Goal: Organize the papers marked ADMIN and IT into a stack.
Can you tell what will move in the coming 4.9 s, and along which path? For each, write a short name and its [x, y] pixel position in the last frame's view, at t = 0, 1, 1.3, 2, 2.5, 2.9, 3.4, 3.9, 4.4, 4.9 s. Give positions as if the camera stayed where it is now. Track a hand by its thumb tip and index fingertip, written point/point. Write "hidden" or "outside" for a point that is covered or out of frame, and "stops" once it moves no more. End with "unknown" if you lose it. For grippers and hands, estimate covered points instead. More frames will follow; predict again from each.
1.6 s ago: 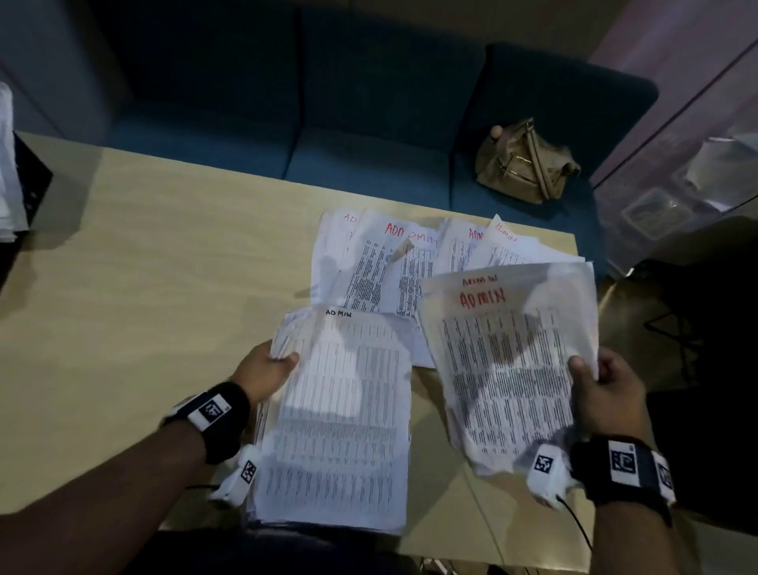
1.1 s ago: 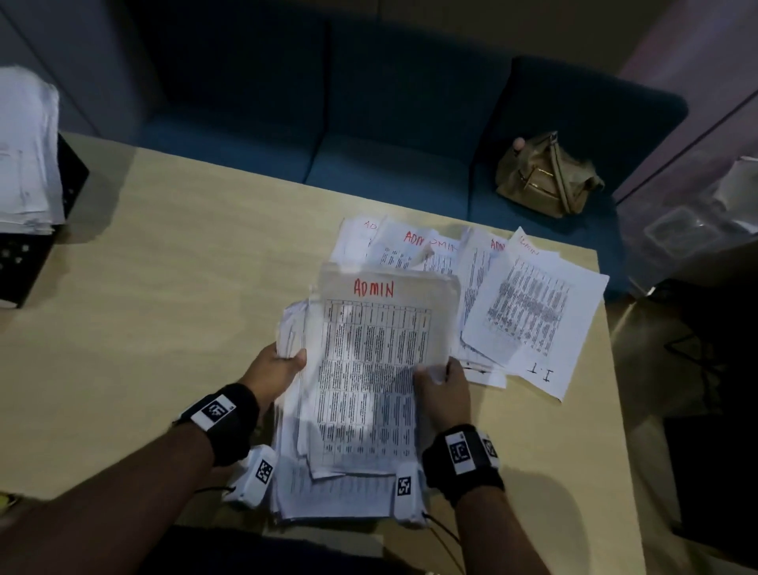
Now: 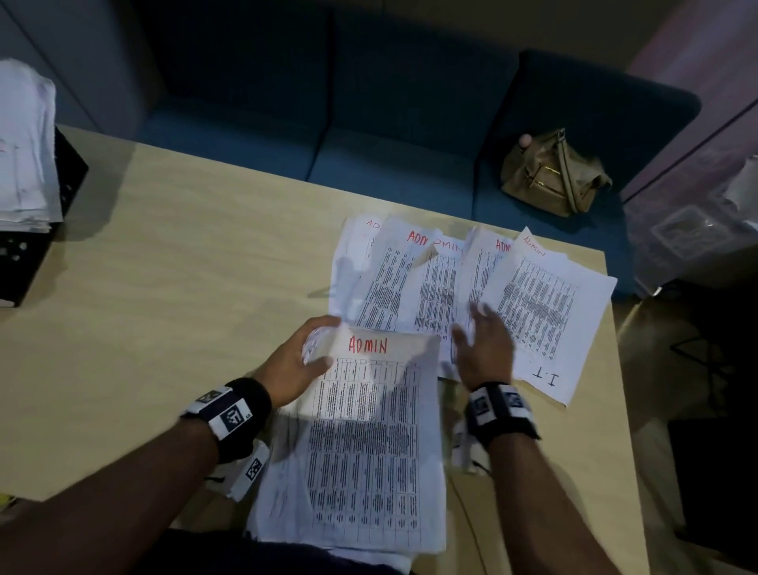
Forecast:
thick stack of ADMIN and IT papers: [355, 441] [350, 427] [346, 422] [332, 419] [330, 424] [324, 436] [311, 415] [311, 415] [326, 413] [341, 415]
printed sheets marked ADMIN: [367, 439] [356, 420] [353, 417] hidden hidden hidden hidden hidden hidden hidden
printed sheets marked IT: [542, 313] [489, 356] [541, 314] [338, 392] [331, 394] [320, 429] [309, 416] [309, 417] [323, 417] hidden
printed sheets marked ADMIN: hidden hidden hidden [484, 348] [484, 348] [484, 348] [484, 348] [495, 342] [417, 327] [359, 381]
left hand: [332, 360]/[341, 324] [305, 360]/[307, 341] [299, 356]/[304, 345] [306, 351]/[291, 334] [295, 358]/[291, 352] [306, 371]/[307, 346] [278, 364]/[274, 334] [277, 367]/[273, 336] [296, 351]/[290, 336] [317, 359]/[308, 329]
right hand: [451, 330]/[469, 308] [524, 388]/[555, 370] [571, 343]/[586, 358] [366, 395]/[402, 366] [351, 340]/[363, 295] [368, 352]/[383, 318] [479, 371]/[513, 361] [550, 358]/[555, 360] [467, 347]/[475, 335] [412, 335]/[452, 303]

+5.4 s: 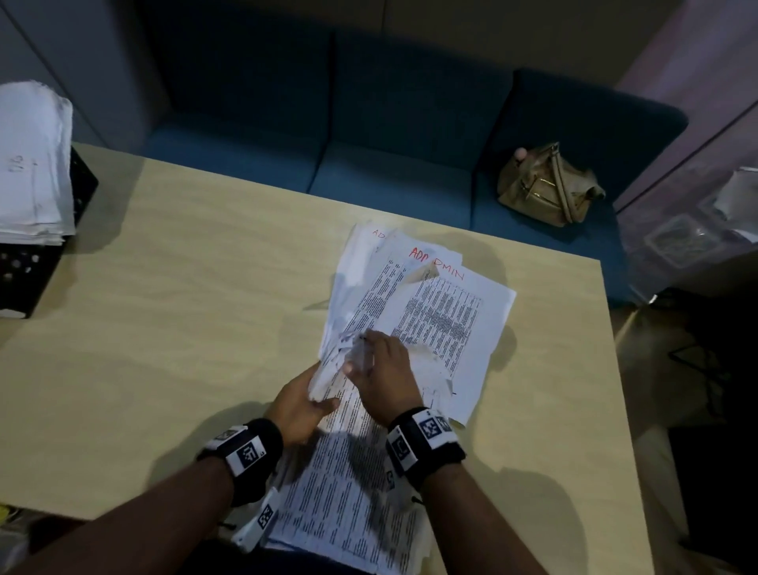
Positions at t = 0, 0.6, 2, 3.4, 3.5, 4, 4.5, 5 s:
thick stack of ADMIN and IT papers: [353, 462] [352, 445] [349, 444] [343, 443] [343, 443] [343, 444] [336, 419] [359, 443]
printed sheets marked ADMIN: [355, 460] [356, 446] [353, 444] hidden hidden hidden hidden hidden
loose sheets marked ADMIN and IT: [420, 311] [420, 311] [420, 311] [395, 282] [393, 282] [375, 280] [401, 283] [434, 293]
left hand: [340, 401]/[339, 365] [344, 373]/[331, 328] [327, 348]/[324, 341] [313, 364]/[308, 360] [313, 363]/[309, 358] [313, 364]/[316, 347] [294, 341]/[296, 327] [351, 350]/[350, 328]
right hand: [346, 362]/[364, 333] [395, 368]/[422, 334] [461, 380]/[511, 358] [416, 326]/[430, 339] [416, 328]/[430, 336] [404, 337]/[419, 331] [439, 352]/[458, 347] [443, 349]/[471, 351]

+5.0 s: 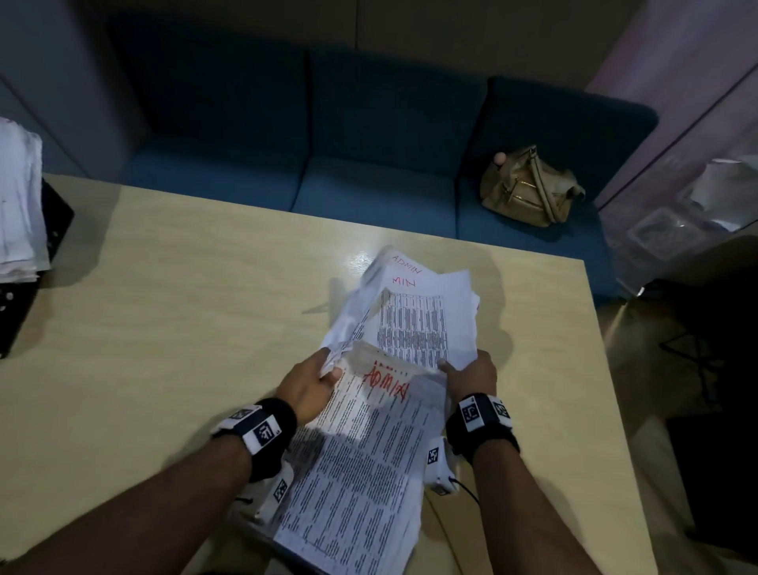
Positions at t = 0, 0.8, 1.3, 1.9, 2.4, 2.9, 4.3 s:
thick stack of ADMIN and IT papers: [353, 465] [346, 466] [325, 459] [319, 449] [345, 433] [335, 451] [355, 459]
loose sheets marked ADMIN and IT: [409, 318] [402, 314] [441, 335] [373, 387] [351, 401] [341, 431] [354, 459]
left hand: [340, 369]/[338, 346] [336, 372]/[332, 359] [285, 378]/[289, 352] [273, 358]/[274, 351] [310, 388]/[301, 357] [312, 390]/[310, 350] [329, 360]/[326, 332]
right hand: [433, 360]/[461, 361] [429, 370]/[442, 363] [484, 342]/[488, 343] [417, 380]/[429, 374] [387, 367]/[426, 340] [413, 362]/[439, 324] [408, 381]/[445, 367]

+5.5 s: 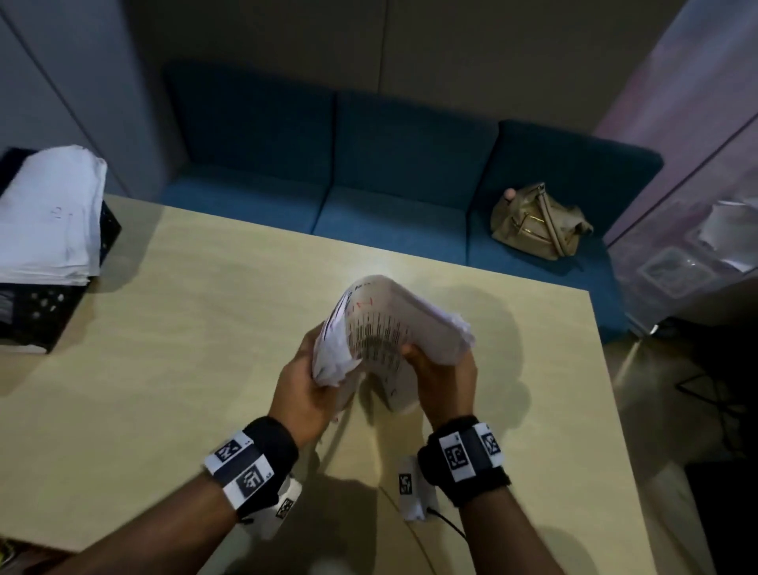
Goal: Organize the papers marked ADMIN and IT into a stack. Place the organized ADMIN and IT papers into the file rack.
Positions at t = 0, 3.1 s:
thick stack of ADMIN and IT papers: [385, 334] outside
left hand: [359, 334]/[377, 328] outside
right hand: [401, 341]/[423, 332] outside

